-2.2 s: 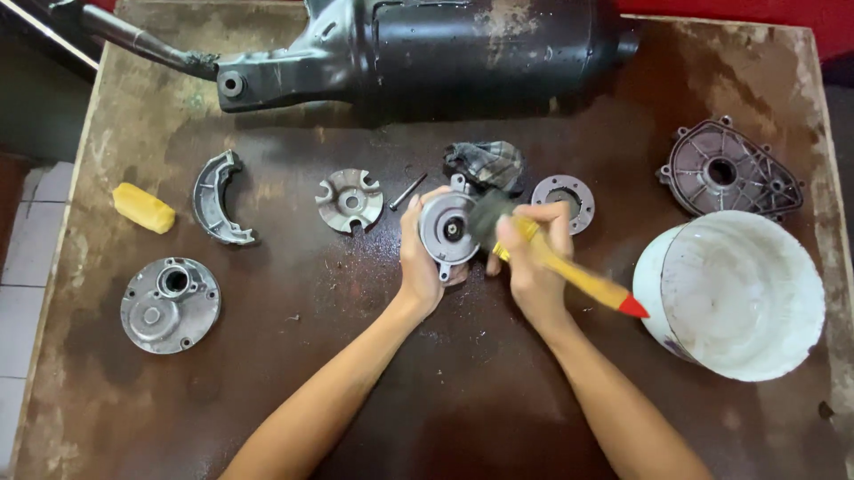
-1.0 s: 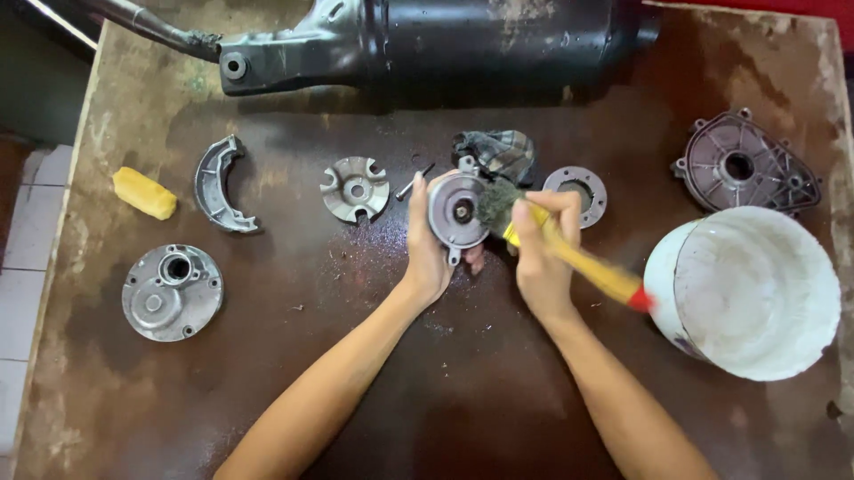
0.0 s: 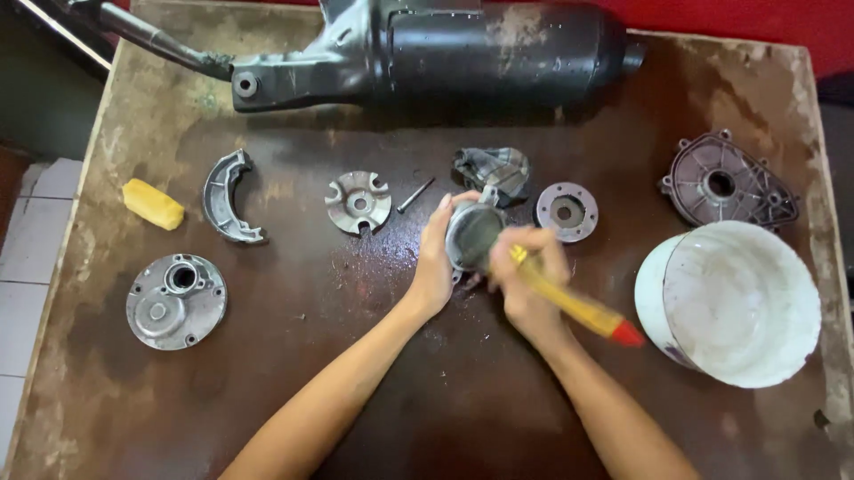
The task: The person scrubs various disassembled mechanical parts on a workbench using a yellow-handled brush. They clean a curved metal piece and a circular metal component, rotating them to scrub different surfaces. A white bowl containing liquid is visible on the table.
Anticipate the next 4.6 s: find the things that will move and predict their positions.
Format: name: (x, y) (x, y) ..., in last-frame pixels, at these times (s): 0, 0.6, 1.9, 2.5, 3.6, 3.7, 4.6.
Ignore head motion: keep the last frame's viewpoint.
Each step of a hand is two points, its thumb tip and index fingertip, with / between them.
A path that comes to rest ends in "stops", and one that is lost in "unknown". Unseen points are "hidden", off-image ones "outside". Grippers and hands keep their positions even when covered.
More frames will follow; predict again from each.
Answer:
yellow-handled brush with red tip: (544, 285) (559, 266) (574, 255) (556, 261) (543, 267) (567, 249) (558, 261)
left hand: (445, 198)/(487, 201) (433, 207)/(472, 202) (450, 204)/(488, 202) (453, 200)/(483, 194) (441, 200)/(475, 191) (449, 199)/(480, 191) (425, 195)/(464, 188)
right hand: (524, 231)/(533, 231) (495, 248)/(497, 242) (519, 233)/(521, 230) (538, 215)/(545, 209) (493, 250)/(502, 238) (518, 226)/(521, 221) (488, 257)/(494, 254)

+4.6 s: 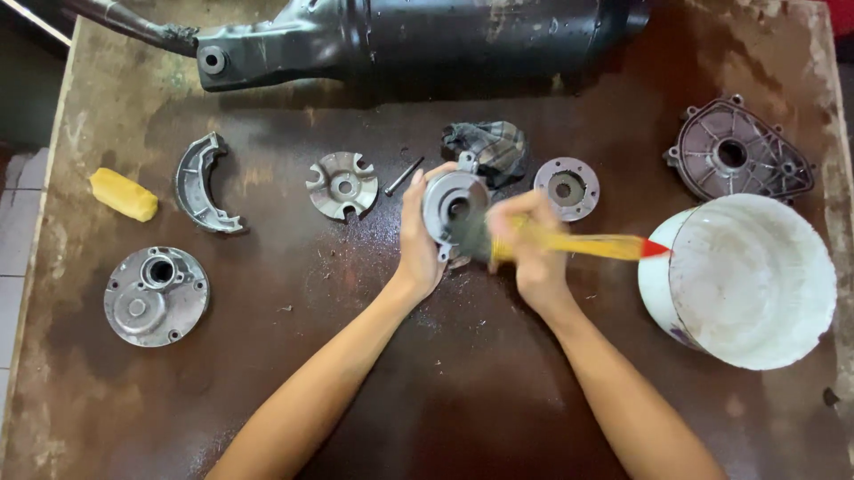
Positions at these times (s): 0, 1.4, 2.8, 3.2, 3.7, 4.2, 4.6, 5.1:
yellow-handled brush with red tip: (555, 243) (545, 242) (538, 261) (563, 228) (554, 235) (554, 238) (548, 244) (555, 238)
round metal cap with two mounting ears: (456, 208) (463, 213) (457, 215) (442, 198) (449, 200) (465, 205) (468, 212) (471, 212)
left hand: (410, 176)/(453, 167) (425, 178)/(470, 176) (423, 178)/(465, 174) (399, 173)/(447, 207) (406, 171)/(452, 172) (432, 177)/(471, 170) stops
right hand: (480, 240)/(486, 237) (482, 232)/(495, 214) (497, 218)/(507, 213) (520, 201)/(524, 198) (511, 203)/(515, 201) (521, 197)/(522, 191) (480, 232)/(483, 223) (493, 220)/(493, 214)

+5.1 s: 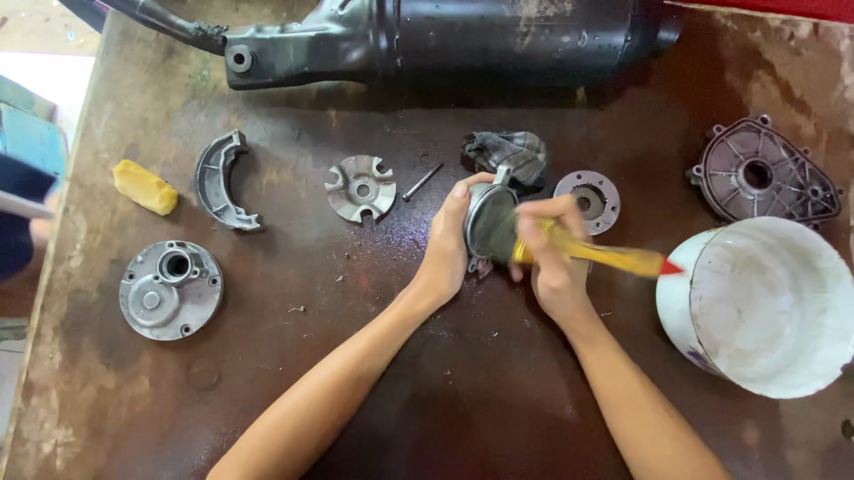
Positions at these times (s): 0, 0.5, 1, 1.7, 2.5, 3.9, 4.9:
yellow-handled brush with red tip: (576, 249) (574, 249) (581, 249) (574, 256) (566, 268) (597, 235) (583, 251)
round metal cap with two mounting ears: (491, 220) (489, 217) (477, 212) (467, 211) (469, 214) (488, 213) (482, 217)
left hand: (456, 184)/(494, 180) (450, 185)/(489, 178) (434, 181)/(479, 176) (424, 180)/(468, 171) (429, 182)/(476, 176) (454, 179)/(499, 182) (443, 179)/(488, 177)
right hand: (514, 229)/(514, 222) (509, 230)/(510, 222) (510, 234)/(513, 228) (522, 233)/(528, 237) (517, 239)/(527, 227) (549, 207)/(545, 202) (519, 231)/(517, 228)

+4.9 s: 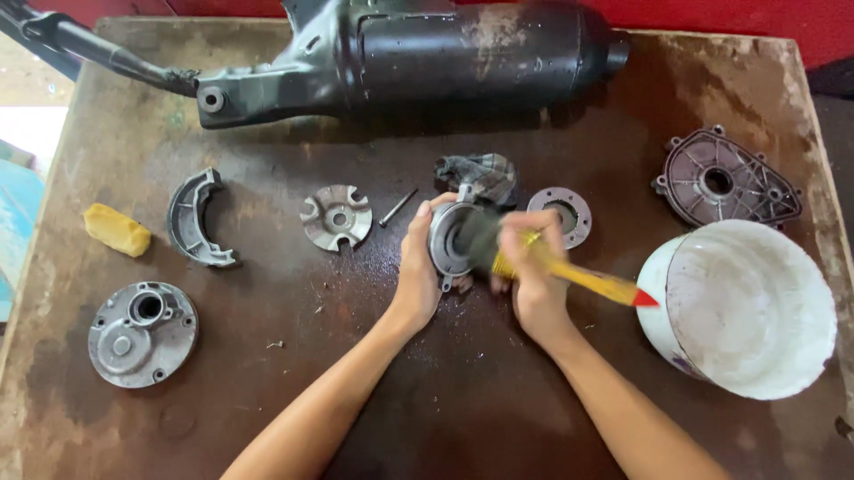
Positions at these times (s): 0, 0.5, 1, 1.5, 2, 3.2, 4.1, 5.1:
yellow-handled brush with red tip: (552, 267) (557, 262) (560, 263) (552, 263) (552, 267) (537, 281) (566, 258) (571, 257)
right hand: (491, 250)/(489, 247) (496, 249)/(495, 246) (498, 245)/(496, 246) (488, 247)/(488, 244) (484, 251)/(485, 250) (487, 256)/(494, 247) (517, 232)/(517, 231) (523, 231)/(522, 229)

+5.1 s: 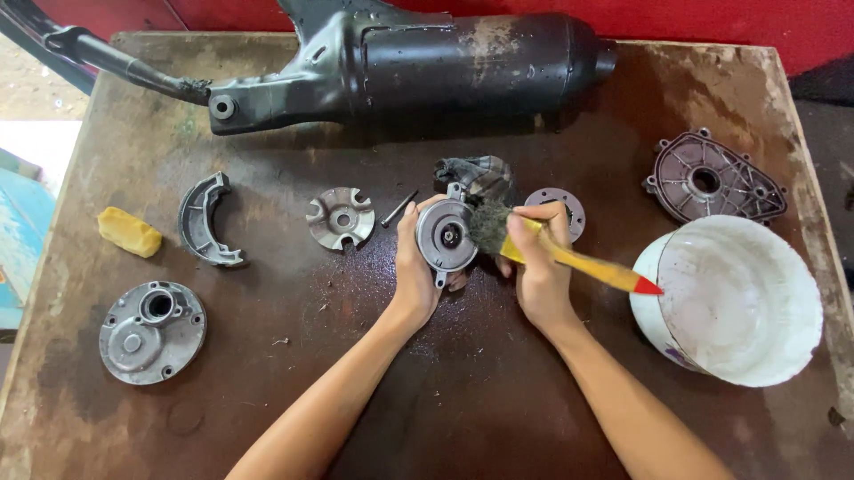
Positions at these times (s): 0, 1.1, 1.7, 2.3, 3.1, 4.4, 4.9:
yellow-handled brush with red tip: (560, 255) (537, 276) (558, 255) (531, 275) (565, 263) (538, 289) (538, 285)
round metal cap with two mounting ears: (448, 235) (458, 238) (463, 240) (434, 234) (448, 235) (429, 225) (437, 228)
left hand: (403, 208)/(448, 203) (426, 212)/(460, 202) (432, 217)/(458, 200) (398, 212)/(427, 201) (415, 213)/(443, 202) (398, 202)/(436, 184) (397, 198)/(429, 173)
right hand: (514, 231)/(513, 230) (477, 261)/(480, 255) (518, 223)/(512, 222) (489, 256)/(496, 252) (529, 226)/(528, 220) (482, 258)/(484, 251) (480, 260)/(480, 253)

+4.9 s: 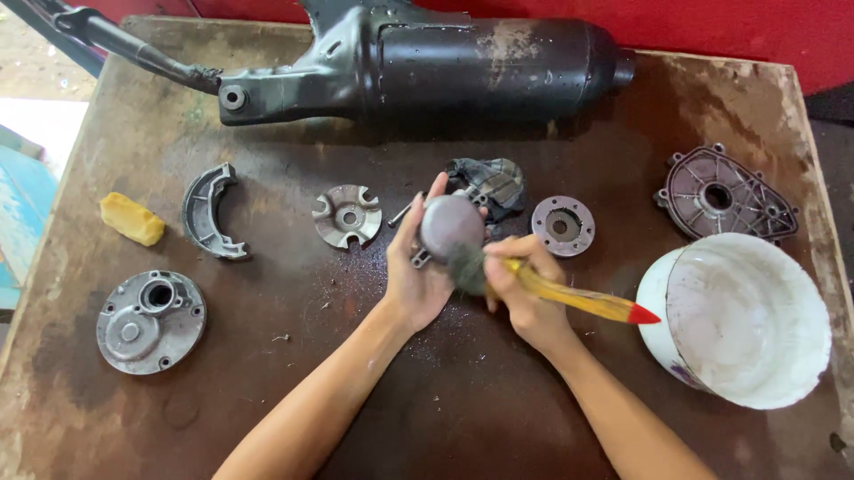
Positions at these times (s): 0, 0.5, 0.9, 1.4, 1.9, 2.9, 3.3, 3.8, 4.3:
yellow-handled brush with red tip: (550, 291) (555, 273) (570, 276) (567, 271) (560, 274) (563, 268) (570, 259) (561, 260) (559, 259)
round metal cap with two mounting ears: (450, 228) (464, 236) (471, 240) (471, 240) (471, 239) (452, 230) (455, 229) (453, 227) (448, 225)
left hand: (411, 197)/(443, 172) (428, 210)/(468, 185) (445, 217)/(471, 199) (450, 220)/(474, 199) (447, 216)/(471, 196) (421, 207)/(449, 191) (419, 209)/(449, 191) (419, 207)/(449, 189) (415, 206)/(443, 186)
right hand: (492, 262)/(492, 256) (493, 257)/(491, 252) (535, 233)/(536, 226) (535, 228)/(535, 219) (527, 234)/(523, 227) (526, 229)/(525, 228) (502, 247)/(500, 249) (496, 246)/(495, 249) (499, 236)/(500, 233)

